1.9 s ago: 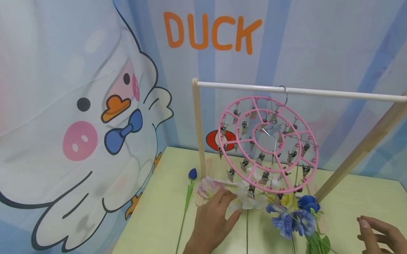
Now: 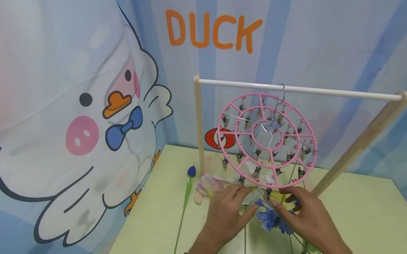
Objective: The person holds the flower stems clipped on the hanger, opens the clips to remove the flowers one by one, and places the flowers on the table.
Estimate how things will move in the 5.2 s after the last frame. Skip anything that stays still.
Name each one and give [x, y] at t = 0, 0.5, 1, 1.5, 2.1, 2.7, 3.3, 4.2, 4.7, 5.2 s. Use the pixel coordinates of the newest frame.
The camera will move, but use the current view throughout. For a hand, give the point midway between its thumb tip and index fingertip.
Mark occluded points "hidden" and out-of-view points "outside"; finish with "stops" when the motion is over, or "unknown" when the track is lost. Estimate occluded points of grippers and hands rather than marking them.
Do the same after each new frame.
white artificial flower: [256, 173] [256, 173] [256, 173] [255, 172] [254, 172] [253, 171] [251, 173] [251, 177] [248, 179] [245, 182]
right hand: [266, 191] [260, 188] [259, 187] [258, 188] [255, 189] [253, 187] [253, 189] [256, 190] stops

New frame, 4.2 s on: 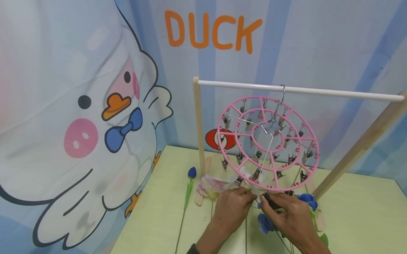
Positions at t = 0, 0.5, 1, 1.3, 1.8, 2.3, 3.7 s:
white artificial flower: [252, 179] [248, 182] [245, 185] [242, 187] [242, 193] [241, 193] [253, 206]
left hand: [251, 192] [249, 192] [245, 194] [245, 198] [245, 203] [246, 205] [255, 222]
right hand: [257, 192] [256, 191] [258, 192] [261, 191] [269, 200] [270, 210] [255, 228]

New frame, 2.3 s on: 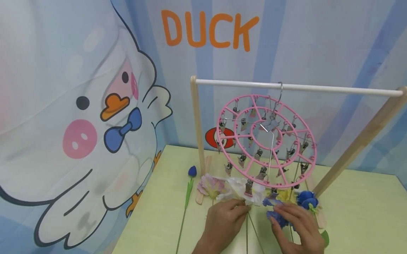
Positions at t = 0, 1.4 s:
white artificial flower: [241, 191] [253, 203]
left hand: [245, 203] [255, 219]
right hand: [269, 207] [255, 226]

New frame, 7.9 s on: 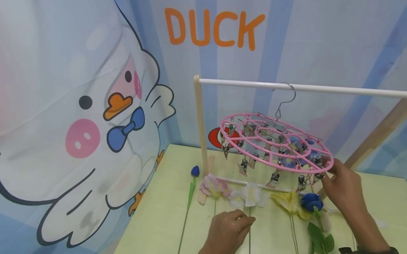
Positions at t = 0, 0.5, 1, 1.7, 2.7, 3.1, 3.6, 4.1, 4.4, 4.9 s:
blue-violet open-petal flower: [296, 148] [296, 148] [296, 148] [296, 148] [302, 180] [303, 192] [305, 198] [302, 201] [297, 204] [291, 206]
left hand: [250, 214] [247, 214] [246, 213] [245, 213] [244, 213] [244, 212] [243, 211] stops
right hand: [314, 162] [308, 155] [302, 151] [301, 153] [299, 165] [301, 169] [294, 172] [289, 178] [283, 184] [275, 189]

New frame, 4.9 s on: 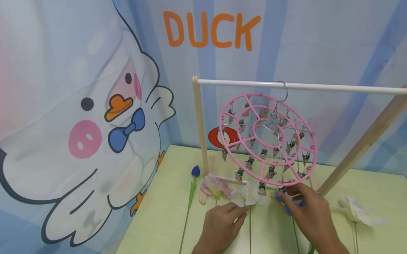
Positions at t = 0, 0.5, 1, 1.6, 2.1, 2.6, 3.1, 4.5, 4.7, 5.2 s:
blue-violet open-petal flower: [288, 201] [285, 206] [270, 216] [256, 219] [248, 214] [246, 217] [245, 215] [247, 208] [246, 208] [239, 206]
left hand: [244, 206] [245, 205] [245, 203] [245, 204] [247, 207] [248, 210] [241, 208] [236, 203] [234, 203] [228, 202]
right hand: [274, 187] [265, 189] [255, 190] [244, 190] [237, 187] [234, 185] [233, 185] [257, 189] [257, 189] [249, 186]

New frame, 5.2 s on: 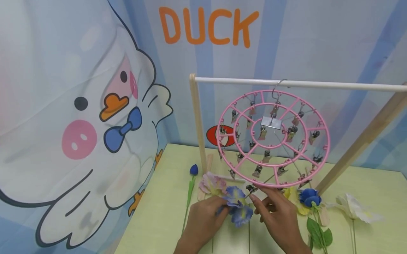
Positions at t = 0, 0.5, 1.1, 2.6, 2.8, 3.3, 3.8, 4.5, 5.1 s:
blue-violet open-petal flower: [237, 205] [233, 205] [232, 204] [234, 203] [234, 202] [232, 200] [230, 199] [227, 200] [222, 204]
left hand: [226, 201] [223, 201] [225, 199] [236, 190] [236, 189] [236, 192] [238, 191] [235, 193] [229, 197]
right hand: [247, 185] [242, 183] [241, 182] [237, 184] [237, 184] [237, 183] [238, 182] [238, 184] [243, 181]

